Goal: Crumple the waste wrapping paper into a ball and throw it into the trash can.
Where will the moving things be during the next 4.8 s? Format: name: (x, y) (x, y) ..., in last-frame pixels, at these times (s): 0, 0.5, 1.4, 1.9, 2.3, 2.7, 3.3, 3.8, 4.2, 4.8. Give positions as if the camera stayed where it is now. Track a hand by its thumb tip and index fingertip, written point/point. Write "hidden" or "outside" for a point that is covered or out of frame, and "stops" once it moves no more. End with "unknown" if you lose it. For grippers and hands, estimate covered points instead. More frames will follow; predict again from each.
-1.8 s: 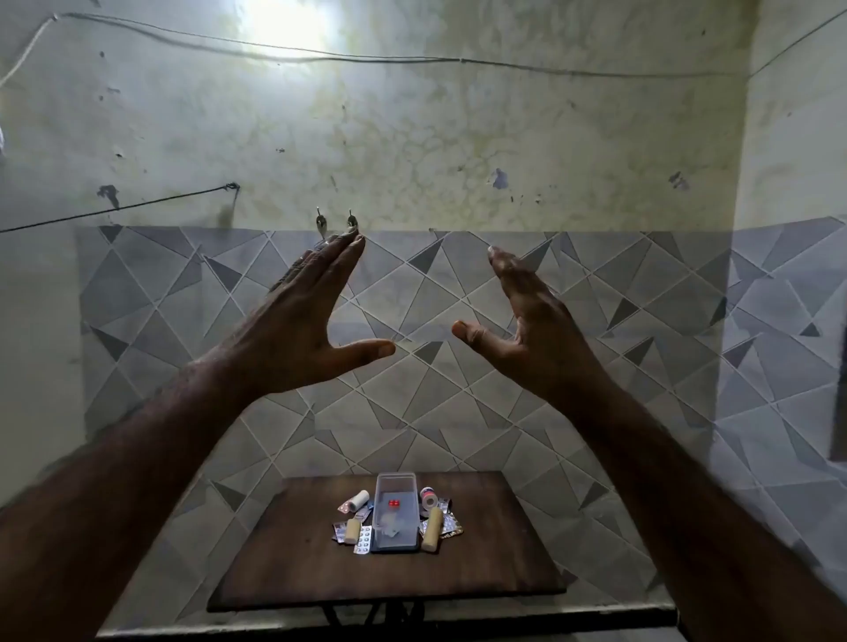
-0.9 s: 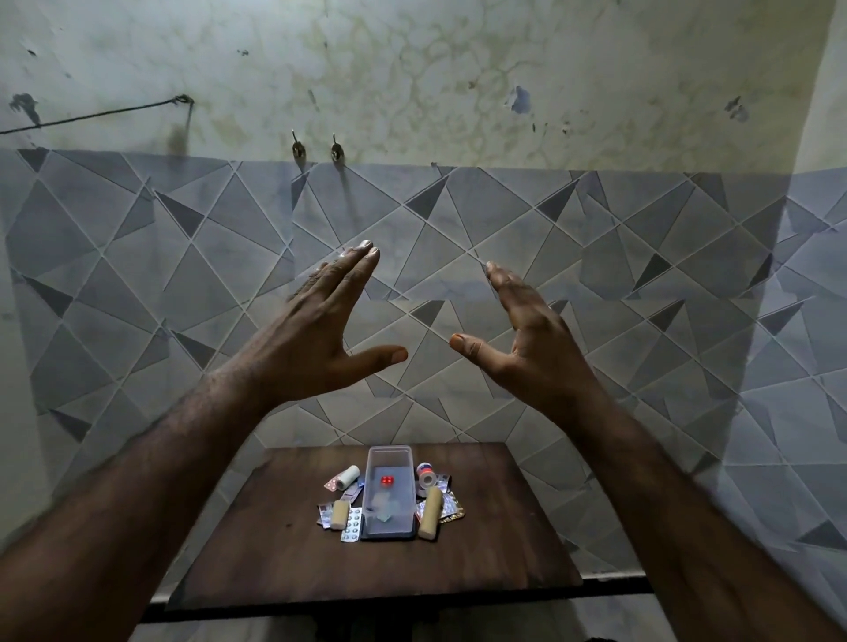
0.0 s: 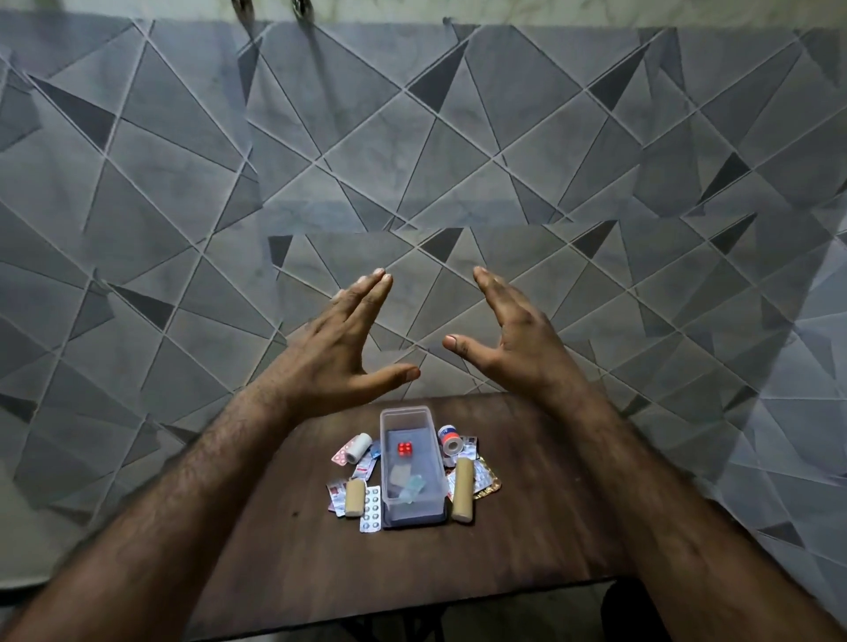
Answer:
small translucent waste wrapper: (400, 474) (400, 474) (400, 474) (402, 468) (403, 463) (405, 458) (421, 430) (435, 407) (528, 403) (661, 466)
left hand: (416, 371)/(389, 269) (425, 349)/(401, 287) (417, 400)/(401, 367) (410, 448)/(400, 414) (406, 478)/(401, 442) (402, 477)/(401, 460) (398, 441)/(398, 442) (431, 403)/(436, 401) (525, 400)/(525, 399) (653, 464)/(656, 463)
right hand: (447, 334)/(476, 262) (444, 339)/(461, 290) (419, 391)/(428, 363) (411, 436)/(413, 410) (409, 465)/(407, 437) (409, 492)/(406, 459) (409, 446)/(407, 444) (444, 407)/(439, 403) (536, 406)/(534, 403) (673, 472)/(666, 466)

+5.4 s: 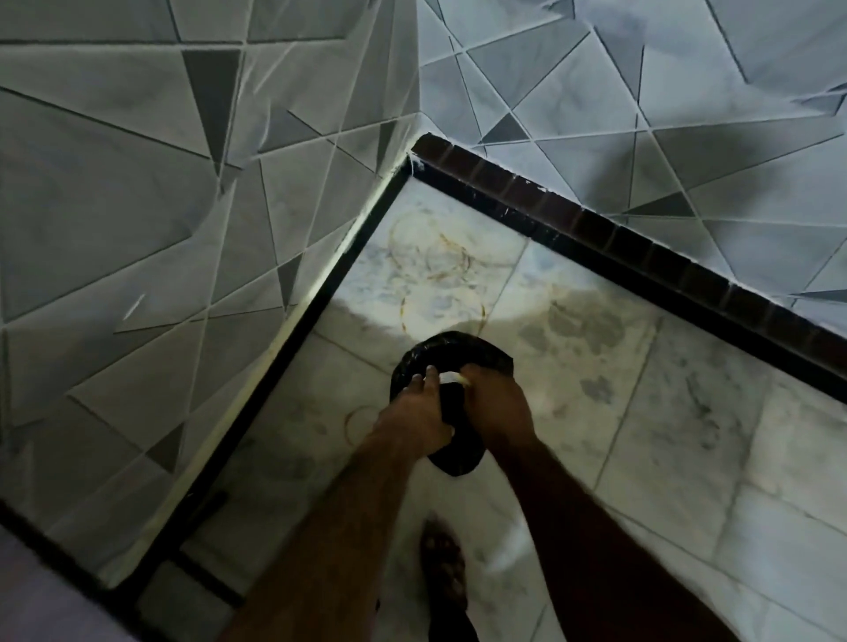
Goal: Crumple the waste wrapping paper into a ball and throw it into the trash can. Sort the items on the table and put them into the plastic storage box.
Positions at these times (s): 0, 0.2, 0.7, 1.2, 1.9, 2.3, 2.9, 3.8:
left hand: (449, 428)/(427, 362) (444, 417)/(432, 361) (456, 432)/(438, 383) (418, 365)/(384, 306) unknown
right hand: (464, 387)/(461, 383) (461, 387)/(460, 382) (473, 407)/(470, 390) (428, 350)/(431, 308) unknown

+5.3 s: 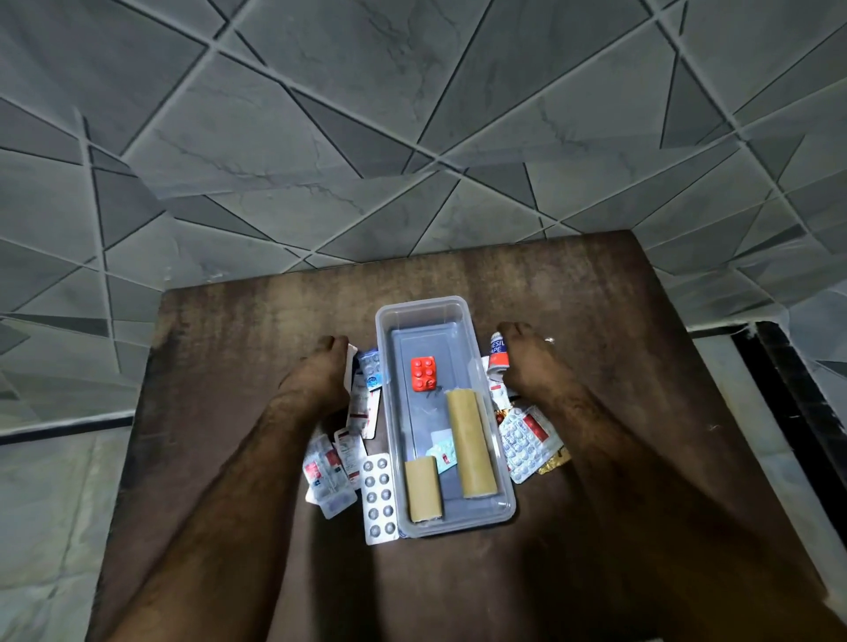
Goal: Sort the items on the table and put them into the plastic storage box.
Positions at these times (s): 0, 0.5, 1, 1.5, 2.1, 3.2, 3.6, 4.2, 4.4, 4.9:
white gauze roll: (351, 367) (410, 342) (408, 363) stops
red, white and blue tape roll: (499, 351) (445, 332) (441, 348) stops
silver medicine strip with red print: (363, 408) (363, 408) (364, 401) (365, 394) (371, 405) (416, 426) (408, 443) stops
curved silver blister strip: (537, 357) (537, 357) (537, 357) (532, 358) (530, 366) (437, 396) (426, 416) stops
silver blister strip with pink label: (326, 474) (326, 474) (326, 474) (326, 474) (326, 474) (326, 474) (323, 464) (321, 480) (320, 481) (324, 495)
left hand: (347, 400)/(344, 341) (415, 372)/(406, 306) (420, 388)/(405, 323) (380, 406)/(360, 414) (378, 413)/(355, 404) (414, 419)/(410, 412) (341, 442)/(325, 436) (353, 476)/(314, 467) (340, 475)/(316, 461) (319, 449)/(308, 435)
right hand: (505, 374)/(502, 328) (451, 360)/(441, 297) (447, 368)/(435, 308) (517, 383)/(548, 370) (527, 378)/(542, 361) (450, 417)/(452, 382) (525, 409)/(536, 393) (514, 442)/(570, 423) (513, 439)/(562, 427) (546, 413)/(549, 399)

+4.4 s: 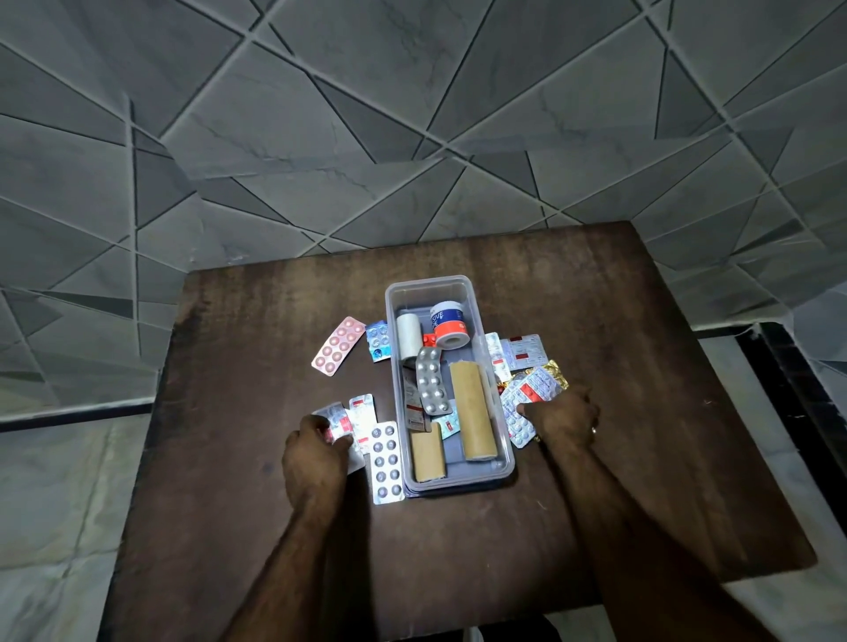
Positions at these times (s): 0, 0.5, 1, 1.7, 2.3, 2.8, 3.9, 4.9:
silver blister strip with pink label: (333, 422) (338, 418) (419, 404) (451, 418) stops
large silver strip with red stripe: (533, 389) (535, 386) (475, 378) (466, 418) stops
small purple medicine strip: (332, 453) (332, 453) (332, 453) (345, 426) (341, 419) (401, 353) (421, 380) (421, 380)
wide silver blister pack of small pills: (517, 422) (517, 422) (517, 422) (519, 391) (529, 384) (478, 322) (454, 364) (454, 364)
short silver strip with red mark: (363, 416) (363, 416) (363, 416) (363, 416) (363, 416) (363, 416) (378, 412) (346, 389)
gold foil medicine strip: (553, 377) (553, 377) (553, 377) (553, 377) (553, 377) (553, 377) (531, 388) (552, 363)
left hand: (349, 437)/(327, 425) (331, 410)/(321, 397) (409, 398)/(404, 381) (360, 444)/(342, 428) (338, 406)/(332, 412) (402, 350)/(396, 348) (380, 424)/(360, 422) (343, 389)/(342, 390)
right hand: (513, 408)/(560, 399) (545, 381)/(547, 369) (488, 365)/(488, 353) (502, 414)/(526, 379) (540, 382)/(547, 371) (498, 322)/(503, 308) (521, 418)/(556, 387) (577, 357)/(578, 351)

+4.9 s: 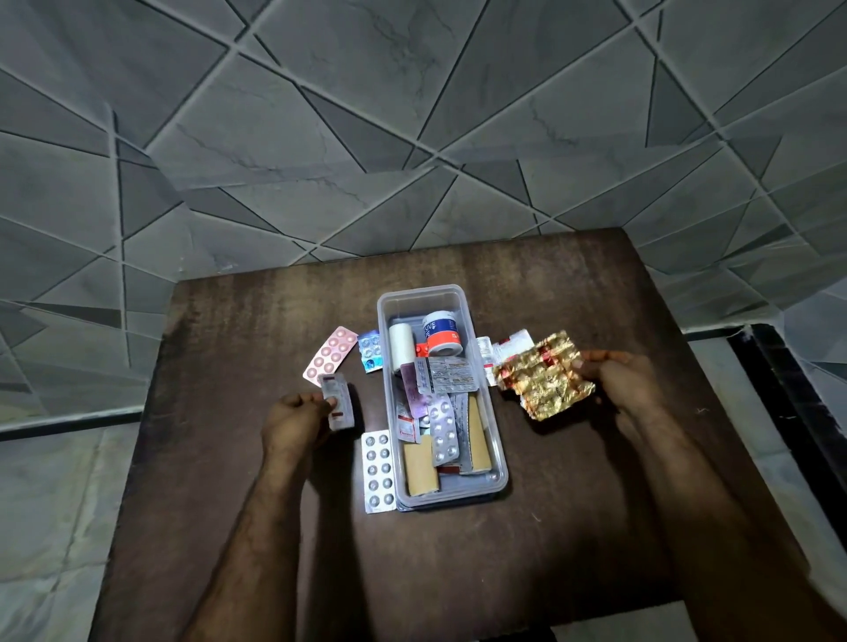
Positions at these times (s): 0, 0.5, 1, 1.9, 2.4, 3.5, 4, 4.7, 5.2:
short silver strip with red mark: (337, 402) (397, 345) (397, 346) (405, 366) stops
gold foil medicine strip: (545, 376) (453, 315) (431, 323) (430, 331) stops
pink blister pack: (330, 356) (330, 356) (330, 356) (339, 345) (333, 355) (420, 412) (409, 412) stops
silver strip with blue print and red mark: (513, 345) (513, 345) (513, 345) (506, 343) (509, 343) (451, 374) (448, 382) stops
left hand: (334, 402)/(334, 403) (392, 347)/(389, 345) (396, 347)/(400, 340) (351, 372)/(331, 368) (339, 378)/(329, 370) (412, 430)/(416, 416) (395, 422)/(396, 412) (395, 467)/(362, 463) (389, 469)/(365, 462)
right hand: (571, 368)/(571, 361) (484, 318)/(490, 309) (464, 328)/(459, 318) (501, 368)/(520, 344) (516, 362)/(528, 332) (468, 372)/(474, 361) (481, 381)/(476, 370) (486, 373)/(504, 380) (484, 369)/(506, 367)

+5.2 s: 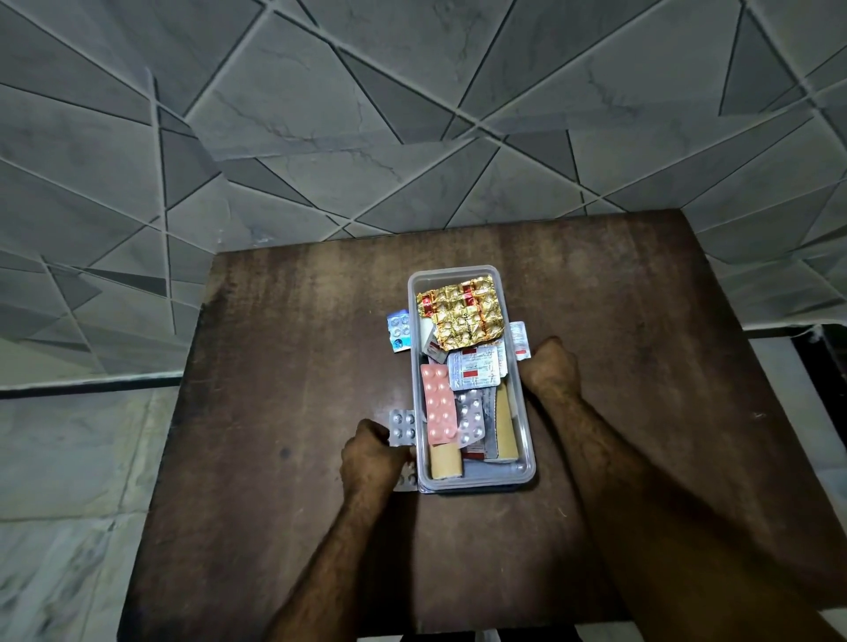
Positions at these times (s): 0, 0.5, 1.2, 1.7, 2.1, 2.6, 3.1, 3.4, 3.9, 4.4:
silver ten-tablet blister pack: (402, 439) (378, 424) (443, 422) (457, 435) stops
narrow silver-white medicine strip: (520, 340) (541, 336) (500, 402) (499, 427) stops
small blue blister pack: (400, 331) (400, 331) (400, 331) (400, 331) (400, 331) (400, 331) (400, 323) (401, 322) (394, 335) (444, 353)
left hand: (412, 450)/(389, 441) (372, 428)/(374, 422) (435, 429)/(430, 422) (449, 434)/(437, 420) (432, 427)/(413, 405) (402, 376)/(395, 372) (410, 335)/(391, 317) (408, 330)/(382, 319) (399, 327)/(388, 323) (437, 339)/(436, 333)
right hand: (516, 355)/(540, 355) (540, 351)/(546, 357) (508, 426)/(515, 418) (504, 441)/(514, 442) (522, 425)/(527, 426) (515, 411)/(524, 399) (514, 396)/(519, 377) stops

